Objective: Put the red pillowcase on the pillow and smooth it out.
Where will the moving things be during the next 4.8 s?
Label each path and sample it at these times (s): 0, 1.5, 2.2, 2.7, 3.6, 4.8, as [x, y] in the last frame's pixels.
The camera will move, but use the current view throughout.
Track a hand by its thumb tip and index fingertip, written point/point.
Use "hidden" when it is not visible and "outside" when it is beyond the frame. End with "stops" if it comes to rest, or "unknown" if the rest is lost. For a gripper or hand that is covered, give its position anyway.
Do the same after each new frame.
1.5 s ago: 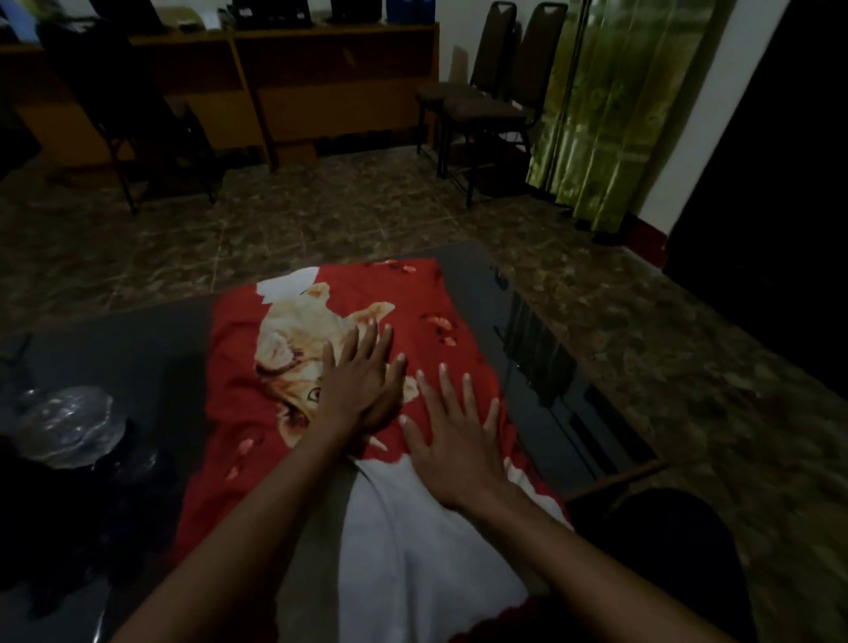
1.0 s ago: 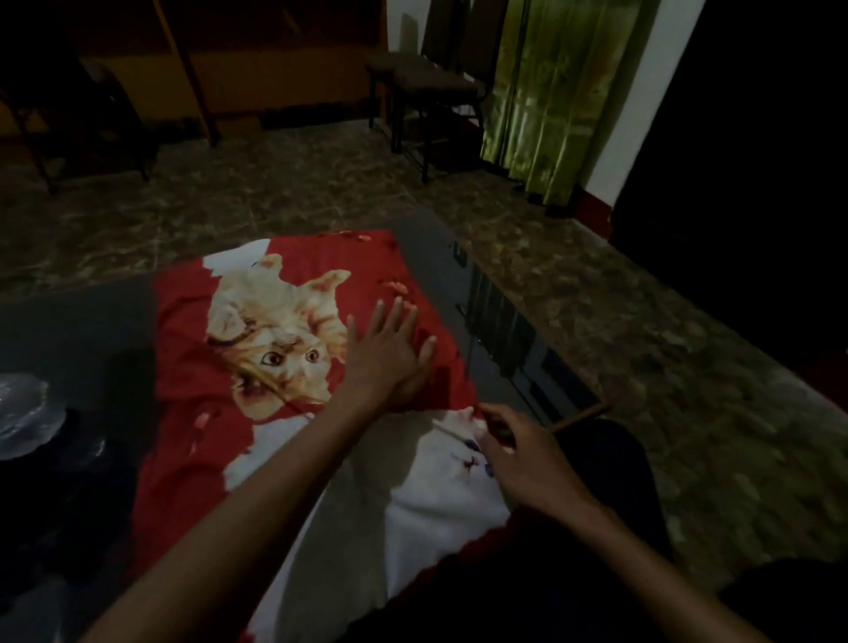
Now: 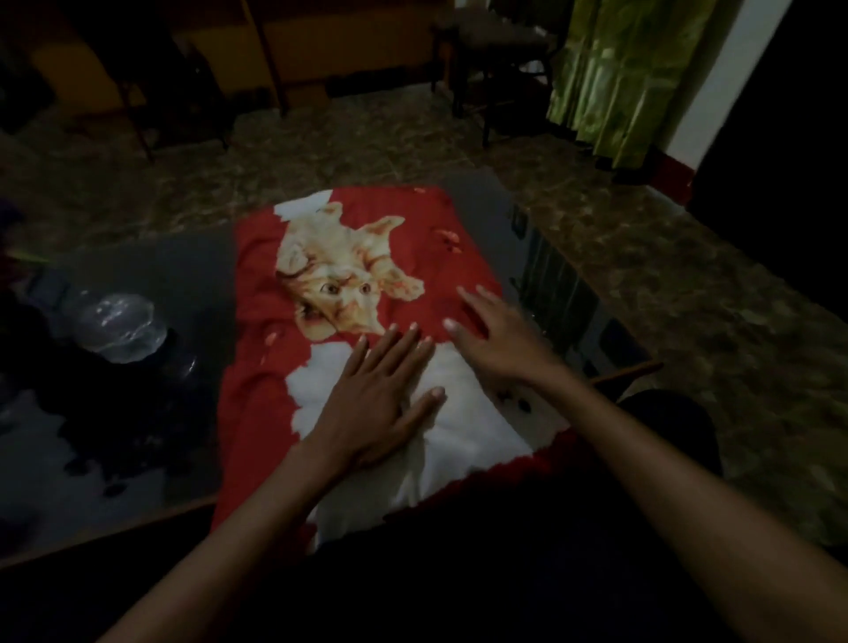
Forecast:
pillow in red cat-print pillowcase: [371, 338] [370, 357] [368, 343] [362, 353] [361, 355] [364, 347]
left hand: [439, 391]/[432, 337] [510, 499]/[514, 487] [296, 436]/[290, 444] [307, 527]/[302, 525] [233, 527]/[214, 524] [295, 367]/[275, 334]
right hand: [446, 322]/[458, 291] [462, 340]/[460, 318] [378, 322]/[373, 293] [359, 337]/[363, 303] [286, 361]/[284, 326] [331, 343]/[338, 299]

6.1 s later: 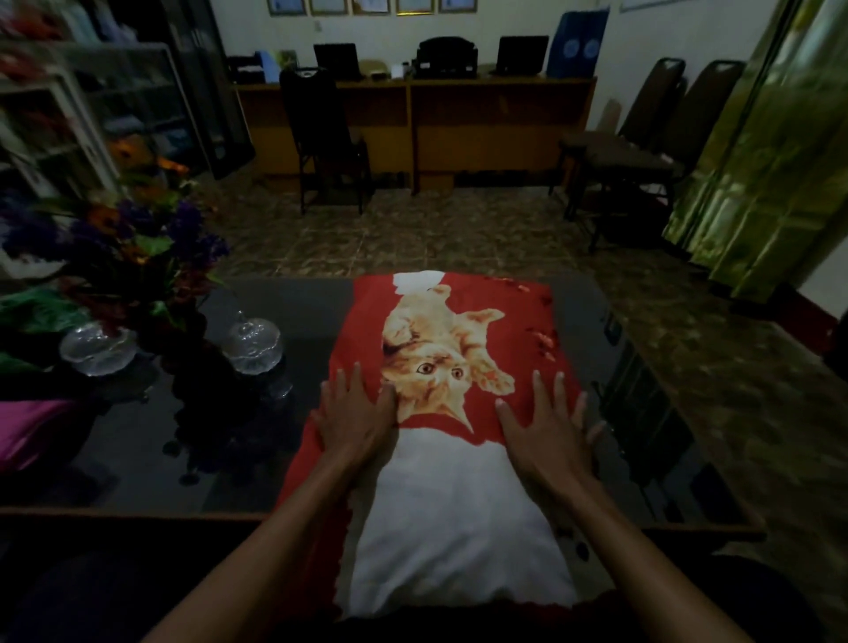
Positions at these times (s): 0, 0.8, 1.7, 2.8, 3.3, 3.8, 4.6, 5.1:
pillow in red cat-print pillowcase: [448, 424] [440, 419] [447, 393] [452, 361] [444, 307] [447, 312] [451, 296] [451, 307]
left hand: [391, 381]/[355, 364] [383, 382]/[365, 403] [403, 334]/[369, 316] [393, 299]/[374, 295] [392, 273]/[378, 291] [380, 293]/[379, 297] [383, 299]/[385, 289] [390, 283]/[387, 282]
right hand: [502, 399]/[541, 370] [441, 388]/[463, 355] [478, 324]/[507, 301] [391, 281]/[396, 269] [389, 268]/[390, 272] [387, 291]/[396, 303] [408, 273]/[400, 265] [450, 277]/[453, 272]

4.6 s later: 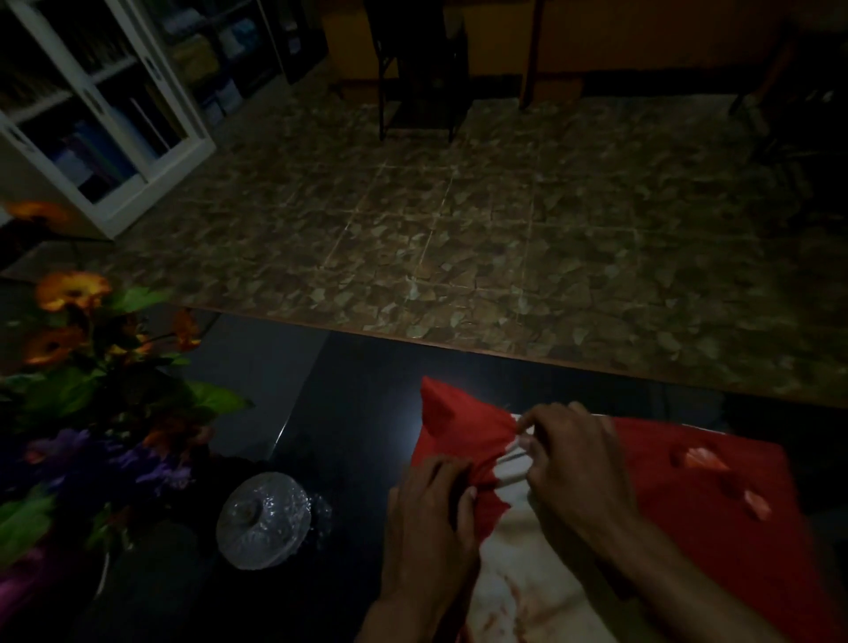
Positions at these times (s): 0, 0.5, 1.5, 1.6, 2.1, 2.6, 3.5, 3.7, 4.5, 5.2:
pillow in red cat-print pillowcase: [610, 550] [605, 566] [615, 580] [620, 583] [627, 590] [651, 602] [614, 624] [603, 608] outside outside
left hand: [472, 494]/[477, 471] [487, 482]/[481, 469] [544, 498]/[555, 433] [546, 491]/[555, 434] [741, 528]/[703, 459] [755, 602]/[727, 589] [651, 615]/[627, 523] [655, 616]/[627, 525] [648, 616]/[633, 533] outside
right hand: [521, 441]/[509, 428] [602, 451]/[606, 429] [734, 475]/[742, 469] [753, 470]/[769, 468] [794, 541]/[824, 551] [795, 587]/[817, 599] [819, 567]/[779, 565] [813, 589]/[780, 573] [759, 639]/outside outside

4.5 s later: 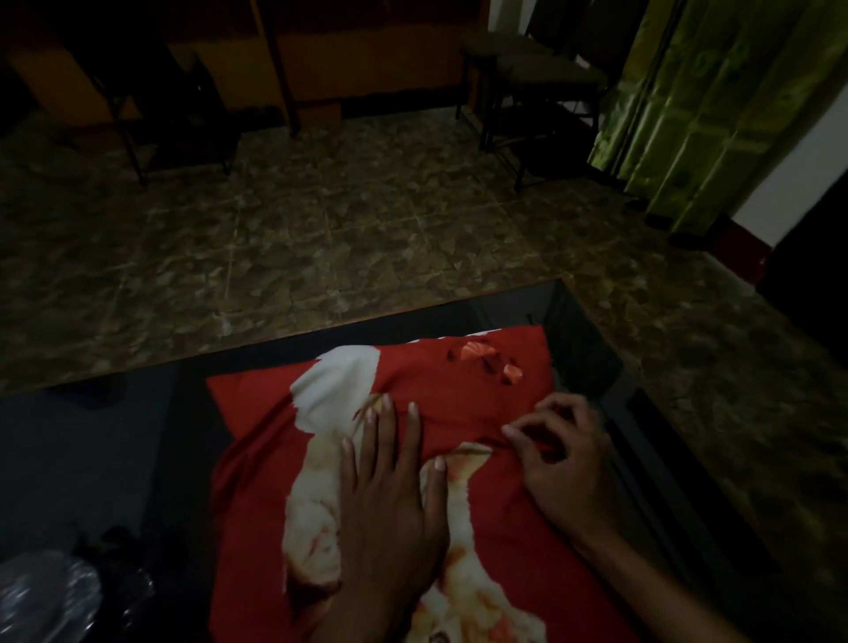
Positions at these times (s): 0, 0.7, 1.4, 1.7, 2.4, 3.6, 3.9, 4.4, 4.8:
pillow in red cat-print pillowcase: [411, 517] [422, 596] outside outside outside outside outside outside outside
left hand: [436, 463]/[412, 408] [423, 497]/[422, 488] [365, 565]/[373, 579] [335, 621]/[306, 604] outside outside outside outside outside
right hand: [503, 433]/[512, 436] [485, 526]/[499, 502] [430, 588]/[452, 564] [416, 607]/[429, 566] outside outside outside outside outside

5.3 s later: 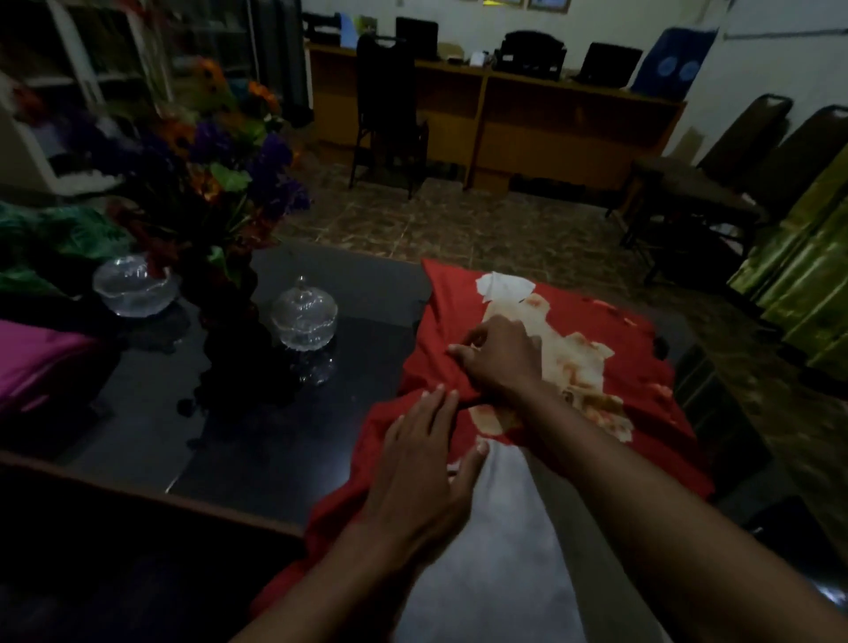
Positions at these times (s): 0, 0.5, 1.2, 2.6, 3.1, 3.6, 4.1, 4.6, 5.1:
pillow in red cat-print pillowcase: [523, 444] [527, 447] [530, 472] [558, 489] [556, 511] [551, 495] [543, 499] [540, 501] [554, 513]
left hand: [480, 435]/[455, 380] [458, 443]/[452, 458] [479, 471]/[476, 450] [661, 619]/[625, 597] outside outside outside outside outside
right hand: [450, 341]/[463, 340] [459, 333]/[463, 337] [584, 486]/[606, 485] [737, 638]/[738, 638] outside outside outside outside outside

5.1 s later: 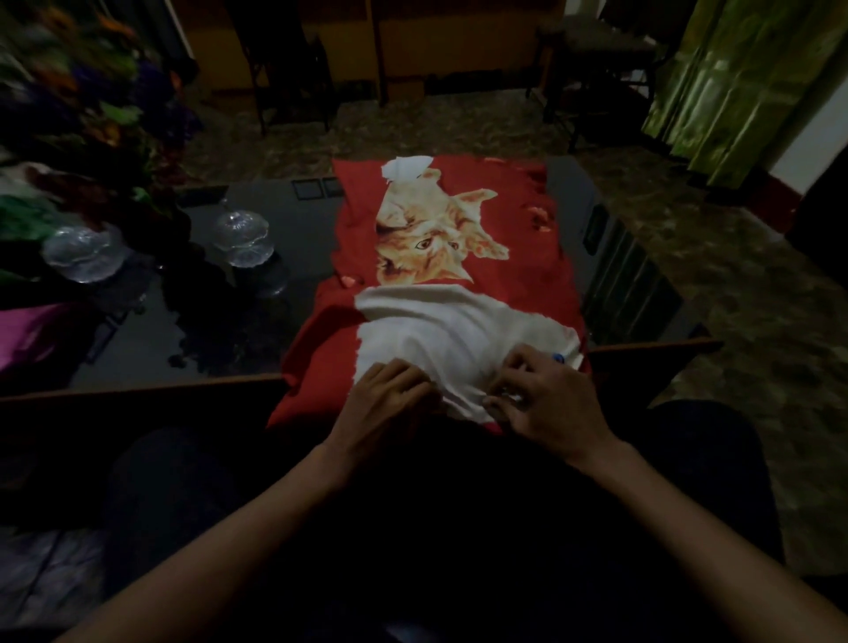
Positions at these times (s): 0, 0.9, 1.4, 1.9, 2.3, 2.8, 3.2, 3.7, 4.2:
left hand: [440, 400]/[431, 394] [319, 440]/[319, 435] [291, 461]/[295, 449] [330, 388]/[318, 404] [333, 347]/[332, 387] [331, 319]/[311, 331] [385, 253]/[377, 288] [388, 238]/[384, 266] [391, 202]/[380, 233]
right hand: [485, 406]/[495, 394] [398, 424]/[404, 415] [377, 398]/[371, 393] [349, 373]/[356, 362] [387, 335]/[384, 319] [410, 290]/[405, 272] [502, 226]/[550, 230] [502, 218]/[529, 232] [504, 216]/[517, 219]

